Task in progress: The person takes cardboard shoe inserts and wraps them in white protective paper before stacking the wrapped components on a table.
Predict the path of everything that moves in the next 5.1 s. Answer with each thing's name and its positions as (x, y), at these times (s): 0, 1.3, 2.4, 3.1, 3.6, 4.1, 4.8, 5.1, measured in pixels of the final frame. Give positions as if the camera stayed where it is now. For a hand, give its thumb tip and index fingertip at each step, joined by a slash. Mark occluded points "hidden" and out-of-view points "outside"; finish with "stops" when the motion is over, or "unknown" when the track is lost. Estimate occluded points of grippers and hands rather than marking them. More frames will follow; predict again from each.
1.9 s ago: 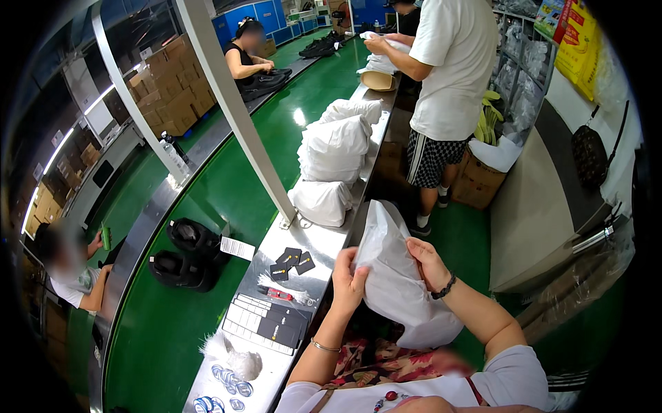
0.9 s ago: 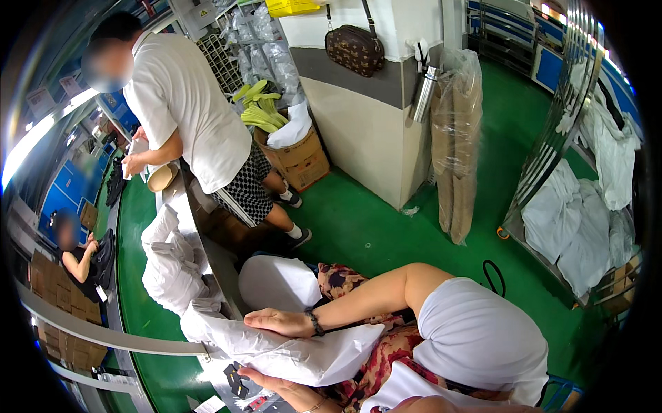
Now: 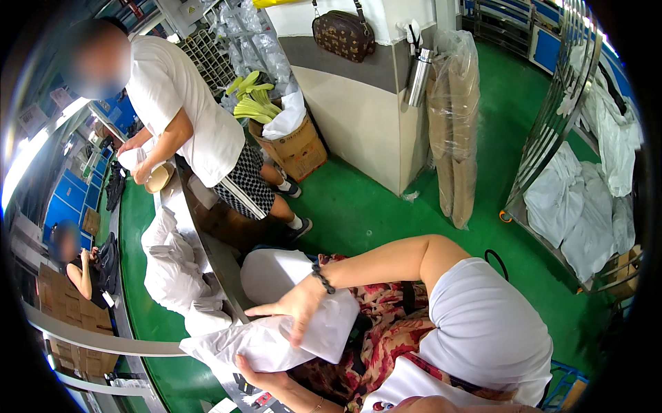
shoe insert wrapped in white paper: (259, 344) (251, 334) (244, 342) (236, 350) (241, 343) (251, 346) (246, 348) (246, 332)
left hand: (234, 359)/(239, 337) (220, 354)/(222, 331) (230, 362)/(228, 331) (223, 368)/(217, 343) (228, 360)/(224, 336) (242, 361)/(239, 336) (240, 358)/(237, 341) (235, 351)/(228, 350)
right hand: (294, 344)/(248, 310) (273, 316)/(254, 292) (266, 318)/(253, 314) (286, 350)/(260, 326) (261, 335)/(257, 326) (268, 316)/(254, 322) (266, 349)/(244, 315) (269, 336)/(256, 298)

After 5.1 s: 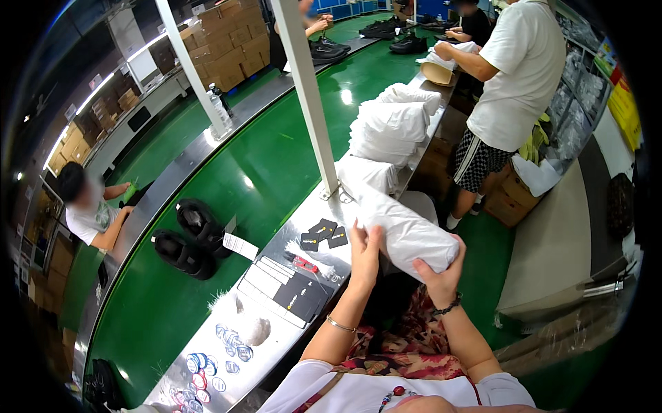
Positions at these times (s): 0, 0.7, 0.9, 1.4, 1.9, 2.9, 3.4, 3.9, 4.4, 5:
shoe insert wrapped in white paper: (407, 236) (384, 179) (370, 164) (358, 172) stops
clear plastic bag of cardboard inserts: (564, 336) (564, 336) (564, 336) (564, 336) (564, 336) (564, 336) (564, 336) (568, 332) (566, 337) (572, 348)
left hand: (376, 230)/(363, 219) (337, 168)/(351, 179) (336, 165)/(339, 174) (354, 179)/(346, 185) (381, 169)/(384, 172) (545, 380)/(540, 381) (540, 362)/(532, 353) (440, 246)/(439, 246) (430, 246)/(431, 246) (444, 263)/(444, 264)
right hand: (416, 263)/(447, 236) (397, 194)/(417, 171) (379, 174)/(401, 153) (363, 184)/(386, 164) (398, 215)/(408, 206) (449, 300)/(449, 299) (529, 308)/(528, 307) unknown

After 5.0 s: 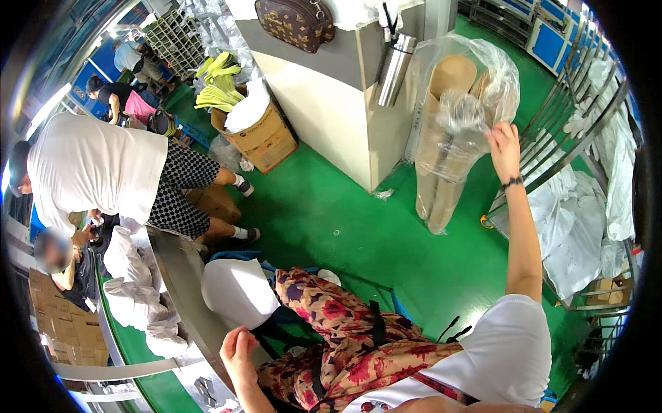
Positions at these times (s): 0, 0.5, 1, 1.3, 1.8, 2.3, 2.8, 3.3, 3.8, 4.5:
clear plastic bag of cardboard inserts: (458, 129) (459, 154) (449, 175) (443, 157) (421, 170) (429, 174) (430, 166) (430, 162) (428, 157) (434, 145)
stack of cardboard shoe inserts: (453, 78) (445, 134) (427, 180) (415, 163) (288, 267) (258, 313) (254, 317) (246, 316) (212, 344) (201, 346)
thick stack of cardboard shoe inserts: hidden (480, 150) (462, 171) (454, 154) hidden hidden hidden hidden hidden hidden
left hand: (242, 333)/(246, 329) (392, 215)/(382, 207) (406, 182)/(395, 194) (389, 167)/(381, 174) (288, 263)/(319, 257) (256, 308)/(285, 297) (251, 310)/(279, 299) (246, 315)/(253, 301) (213, 349)/(212, 333) (210, 360)/(207, 363)
right hand: (488, 133)/(493, 137) (496, 210)/(501, 213) (493, 217)/(498, 222) (490, 188)/(495, 192) (483, 171)/(487, 173) (482, 145)/(484, 149) (485, 131)/(485, 138) (487, 120)/(481, 123) (484, 109)/(478, 113) (482, 96)/(484, 98)

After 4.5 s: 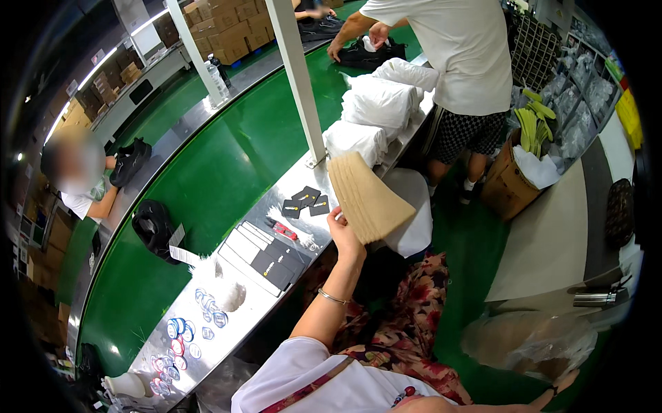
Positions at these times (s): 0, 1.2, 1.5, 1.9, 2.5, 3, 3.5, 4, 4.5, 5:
clear plastic bag of cardboard inserts: (533, 343) (551, 312) (552, 310) (546, 310) (543, 320) (564, 305) (560, 292) (564, 308) stops
stack of cardboard shoe inserts: (367, 198) (533, 361) (559, 350) (571, 326) (572, 331) (606, 314) (604, 289) (607, 307) hidden hidden
thick stack of cardboard shoe inserts: hidden (553, 335) (552, 336) (552, 329) (553, 342) (575, 321) (577, 303) (582, 326) (587, 322) (590, 325)
left hand: (352, 211)/(342, 206) (500, 356)/(501, 352) (521, 329)/(532, 314) (536, 301)/(547, 286) (533, 312)/(516, 307) (568, 255)/(560, 268) (580, 242)/(574, 251) (588, 259)/(582, 267) (586, 262)/(579, 270) (583, 292)/(582, 263)
right hand: (578, 363)/(574, 366) (572, 341)/(571, 344) (570, 342)/(567, 345) (567, 343)/(565, 347) (569, 353)/(565, 358) (582, 341)/(577, 348) (585, 327)/(581, 333) (583, 347)/(578, 353) (589, 323)/(595, 322) (600, 320)/(600, 326)

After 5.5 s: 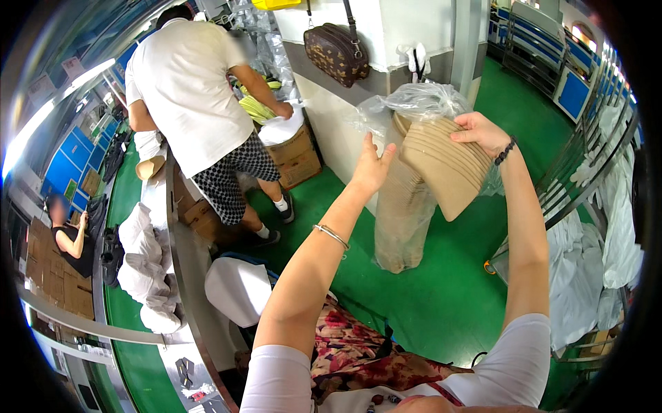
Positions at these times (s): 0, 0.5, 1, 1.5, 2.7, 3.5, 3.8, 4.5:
clear plastic bag of cardboard inserts: (409, 176) (415, 176) (406, 178) (397, 171) (390, 182) stops
thick stack of cardboard shoe inserts: (447, 163) (441, 146) (421, 151) (402, 131) (416, 226) (182, 347) (158, 351) (162, 339)
left hand: (392, 147)/(366, 135) (363, 167)/(344, 166) (374, 138)/(380, 142) (350, 140)/(353, 144) (318, 212)/(323, 212) (194, 364)/(188, 350) (192, 363)/(183, 360) (203, 380)/(184, 372)
right hand: (452, 136)/(448, 134) (459, 126)/(446, 124) (432, 134)/(422, 132) (416, 114)/(406, 118) (431, 196)/(421, 189) (174, 346)/(159, 328) (163, 353)/(140, 337) (165, 353)/(151, 346)

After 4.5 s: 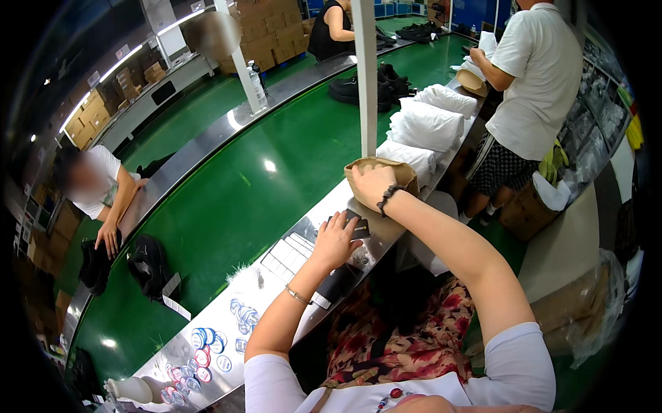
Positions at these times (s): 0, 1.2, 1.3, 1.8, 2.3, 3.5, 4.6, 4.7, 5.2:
thick stack of cardboard shoe inserts: (383, 181) (388, 192) (388, 192) (376, 185) (383, 180) (359, 182) (361, 177) stops
single cardboard shoe insert: hidden hidden hidden hidden hidden (374, 186) (439, 279) (424, 275) (391, 291)
left hand: (360, 243)/(354, 218) (366, 169)/(356, 172) (365, 163)/(354, 166) (339, 167)/(341, 159) (344, 161)/(352, 155) (369, 168)/(359, 153) (427, 270)/(435, 276) (416, 268)/(422, 272) (388, 281)/(388, 285)
right hand: (365, 189)/(359, 168) (373, 161)/(377, 163) (372, 162)/(376, 164) (356, 174)/(365, 178) (363, 176)/(367, 178) (375, 177)/(377, 187) (455, 242)/(448, 245) (440, 246)/(435, 250) (415, 234)/(418, 221)

